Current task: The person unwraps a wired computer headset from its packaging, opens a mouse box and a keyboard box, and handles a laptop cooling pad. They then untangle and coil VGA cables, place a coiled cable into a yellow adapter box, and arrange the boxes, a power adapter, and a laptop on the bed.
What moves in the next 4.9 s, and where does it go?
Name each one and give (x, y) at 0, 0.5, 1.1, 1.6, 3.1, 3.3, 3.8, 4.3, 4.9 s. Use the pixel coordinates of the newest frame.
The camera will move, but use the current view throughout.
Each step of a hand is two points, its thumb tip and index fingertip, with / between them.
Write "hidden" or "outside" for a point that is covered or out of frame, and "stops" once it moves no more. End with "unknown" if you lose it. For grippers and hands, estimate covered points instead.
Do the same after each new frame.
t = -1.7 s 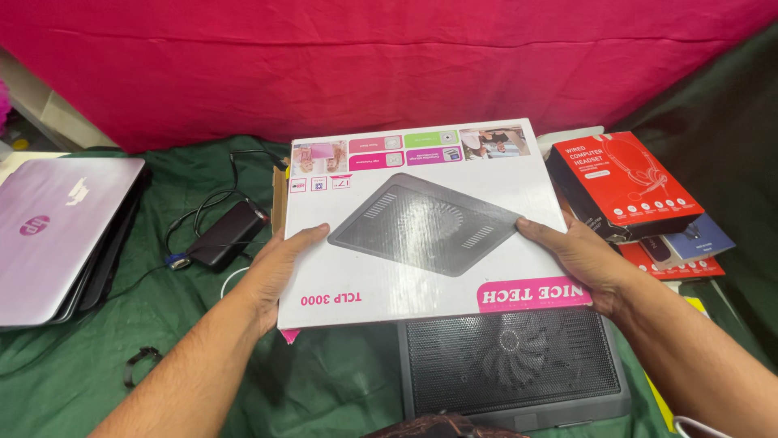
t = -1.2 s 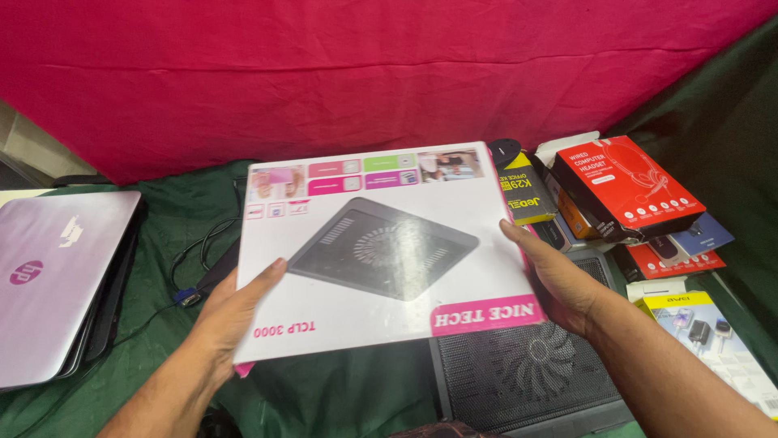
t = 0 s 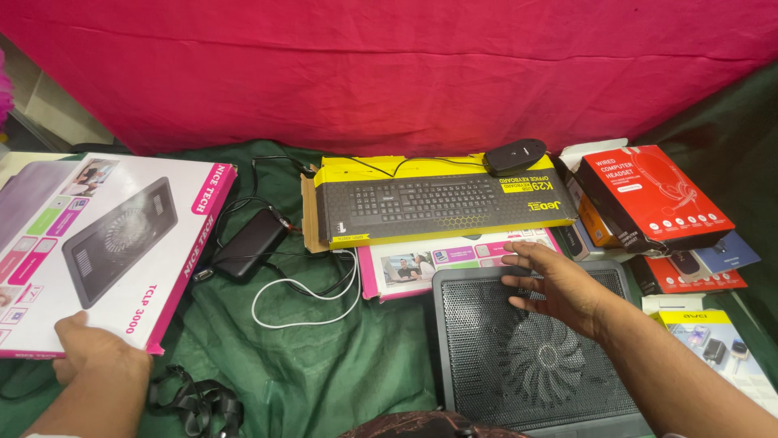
black VGA cable with blue plugs: (253, 183) (253, 183) (253, 183) (253, 183) (253, 183) (253, 183) (276, 194) (262, 178) (276, 159)
black power bank: (249, 243) (249, 243) (255, 233) (260, 250) (276, 261) (278, 267) (260, 269) stops
left hand: (77, 310)/(70, 329) (62, 308)/(62, 326) (249, 247)/(229, 225) (276, 288)/(229, 254) (278, 242)/(281, 211) (291, 243)/(291, 232) (291, 202)/(279, 201) (264, 191)/(260, 221) (282, 166)/(282, 133)
right hand: (515, 243)/(507, 251) (516, 245)/(509, 252) (509, 247)/(501, 252) (508, 251)/(499, 256) (494, 253)/(486, 261) stops

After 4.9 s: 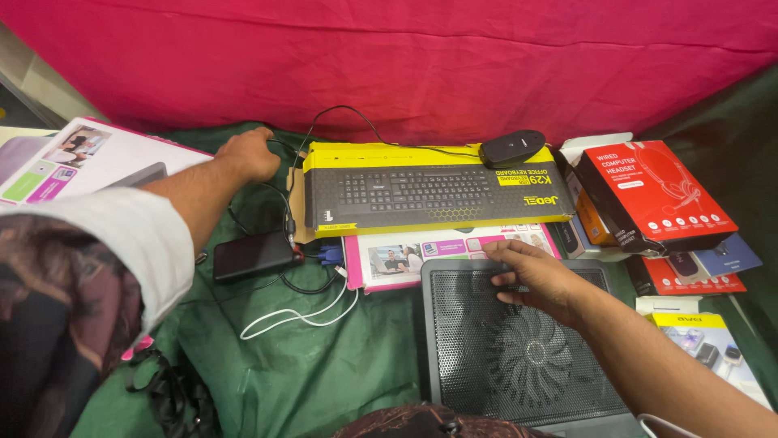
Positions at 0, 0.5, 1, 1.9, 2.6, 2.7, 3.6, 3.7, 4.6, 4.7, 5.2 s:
black VGA cable with blue plugs: (274, 146) (280, 131) (270, 69) (449, 202) (506, 113) (496, 107) (397, 163) (397, 164) (396, 200) (412, 186) (462, 121)
black power bank: (253, 257) (253, 257) (253, 257) (253, 257) (253, 257) (253, 257) (253, 257) (253, 257) (253, 257) (253, 257) (266, 273)
yellow and black keyboard box: (433, 191) (433, 191) (429, 208) (426, 239) (450, 238) (447, 235) (429, 221) stops
black wired mouse: (512, 147) (512, 147) (515, 151) (519, 160) hidden hidden (549, 172) stops
left hand: (280, 153)/(280, 119) (293, 125)/(271, 125) outside/(224, 39) (477, 126)/(457, 123) (309, 282)/(322, 250) (331, 286)/(335, 263) (247, 37)/(261, 68) (267, 6)/(283, 34) (332, 149)/(343, 136) (281, 178)/(281, 173) (306, 266)/(290, 220)
right hand: (488, 249)/(485, 257) (488, 254)/(484, 261) (487, 251)/(483, 257) (440, 172)/(424, 187) (585, 78)/(591, 98) (573, 72)/(583, 88) (507, 142)/(500, 175) (506, 148)/(496, 176) (422, 173)/(402, 191) (427, 156)/(423, 192) (492, 46)/(494, 110)

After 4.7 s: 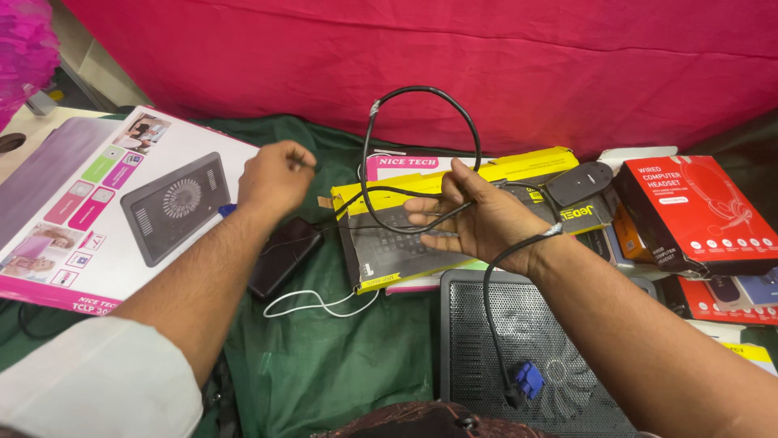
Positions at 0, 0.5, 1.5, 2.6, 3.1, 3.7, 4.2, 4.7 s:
black VGA cable with blue plugs: (438, 189) (494, 125) (489, 204) (429, 252) (413, 243) (404, 240) (429, 232) (430, 232)
black wired mouse: (579, 181) (579, 181) (579, 181) (579, 181) (579, 181) (578, 200) (567, 201) (586, 183)
left hand: (309, 172)/(309, 166) (326, 260)/(314, 213) (251, 143)/(260, 141) (291, 172)/(294, 150) (312, 184)/(315, 206) (299, 174)/(297, 200) (317, 190)/(315, 208) (339, 181)/(342, 177)
right hand: (455, 159)/(448, 196) (532, 50)/(528, 116) (573, 263)/(570, 271) (392, 188)/(398, 207) (388, 174)/(402, 158) (388, 192)/(410, 176) (442, 151)/(438, 159) (452, 179)/(456, 177)

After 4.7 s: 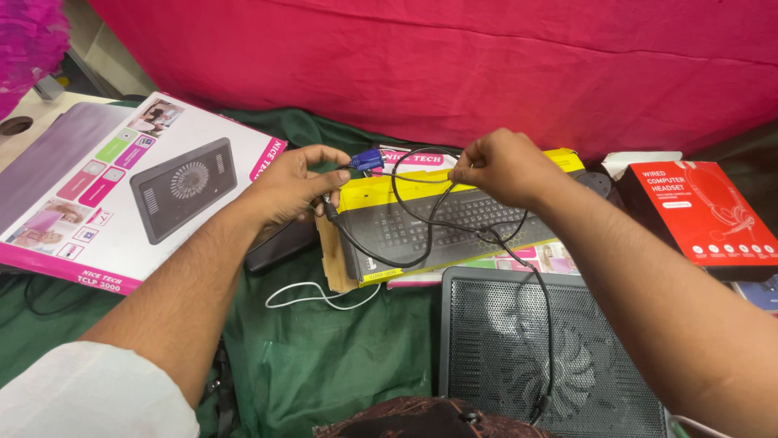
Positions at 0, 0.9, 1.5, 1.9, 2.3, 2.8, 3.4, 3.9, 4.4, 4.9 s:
black VGA cable with blue plugs: (432, 229) (404, 247) (428, 241) (396, 221) (444, 202) (421, 230) (395, 254) (411, 257) (426, 219) (463, 204)
black wired mouse: (591, 185) (536, 258) stops
left hand: (343, 175)/(346, 171) (356, 185)/(349, 180) (362, 185)/(366, 186) (337, 152)/(343, 154) (339, 180)/(351, 169) (354, 208)/(350, 209) (359, 215)/(355, 212) (323, 183)/(316, 183) (344, 205)/(343, 207) (368, 127)/(400, 155)
right hand: (456, 176)/(460, 175) (346, 258)/(349, 256) (440, 138)/(446, 112) (361, 240)/(369, 256) (443, 192)/(473, 222) (400, 247)/(399, 247) (351, 286)/(353, 281) (398, 274)/(394, 270) (427, 219)/(402, 220) (451, 194)/(422, 182)

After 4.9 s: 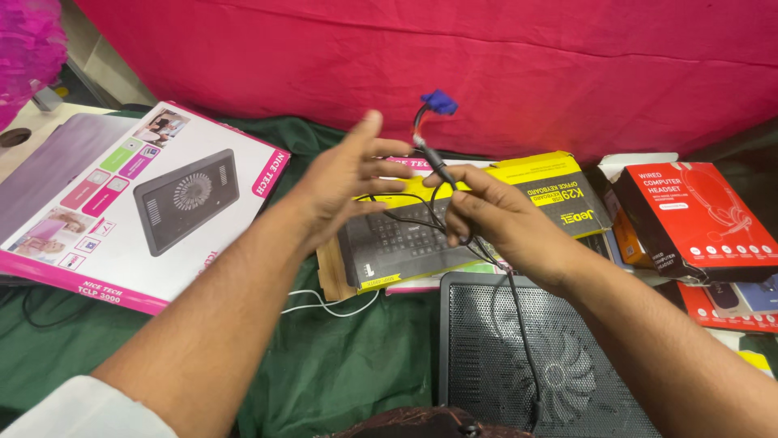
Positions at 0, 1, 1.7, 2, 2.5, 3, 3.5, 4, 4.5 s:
black VGA cable with blue plugs: (462, 207) (450, 163) (480, 198) (485, 180) (492, 168) (484, 171) (481, 177) (482, 139) (511, 143)
left hand: (366, 132)/(398, 160) (462, 173)/(446, 187) (466, 228)/(458, 226) (480, 179)/(486, 165) (464, 165)/(428, 170) (452, 269)/(429, 247) (469, 190)/(451, 188) (453, 136)/(439, 170) (482, 232)/(483, 229)
right hand: (450, 198)/(420, 186) (547, 134)/(523, 175) (554, 93)/(525, 99) (499, 154)/(500, 166) (534, 159)/(534, 203) (546, 102)/(530, 114) (488, 177)/(474, 199) (541, 103)/(544, 155) (568, 62)/(558, 74)

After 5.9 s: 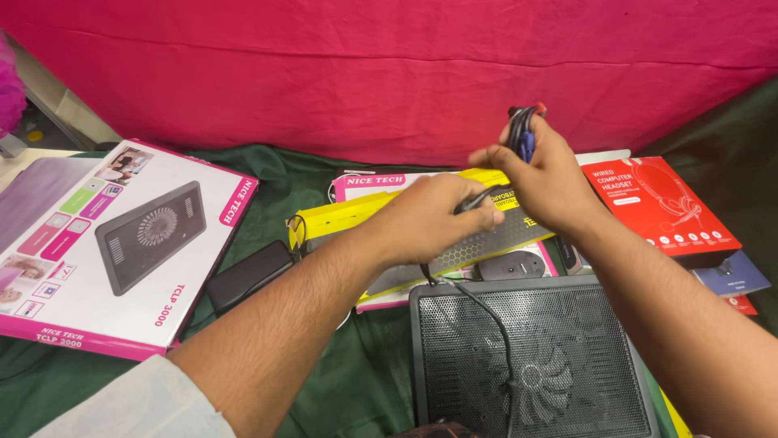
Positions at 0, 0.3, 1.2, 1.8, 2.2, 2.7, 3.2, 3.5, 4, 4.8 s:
black VGA cable with blue plugs: (511, 152) (464, 183) (509, 129) (467, 164) (463, 211) (512, 179) (501, 154) (530, 154) (518, 161) (489, 171)
black wired mouse: (511, 265) (511, 265) (511, 265) (511, 265) (511, 265) (511, 265) (511, 265) (511, 265) (511, 265) (480, 266)
left hand: (496, 221)/(476, 223) (451, 194)/(455, 147) (459, 197)/(455, 218) (438, 198)/(425, 181) (428, 204)/(425, 189) (454, 234)/(434, 239) (419, 230)/(417, 230) (403, 215)/(396, 217) (404, 203)/(403, 197) (444, 204)/(432, 200)
right hand: (497, 144)/(506, 146) (475, 192)/(478, 219) (568, 86)/(561, 122) (445, 173)/(455, 183) (451, 231)/(470, 234) (572, 133)/(558, 160) (481, 185)/(477, 164) (500, 186)/(509, 167) (498, 198)/(499, 174) (470, 220)/(482, 207)

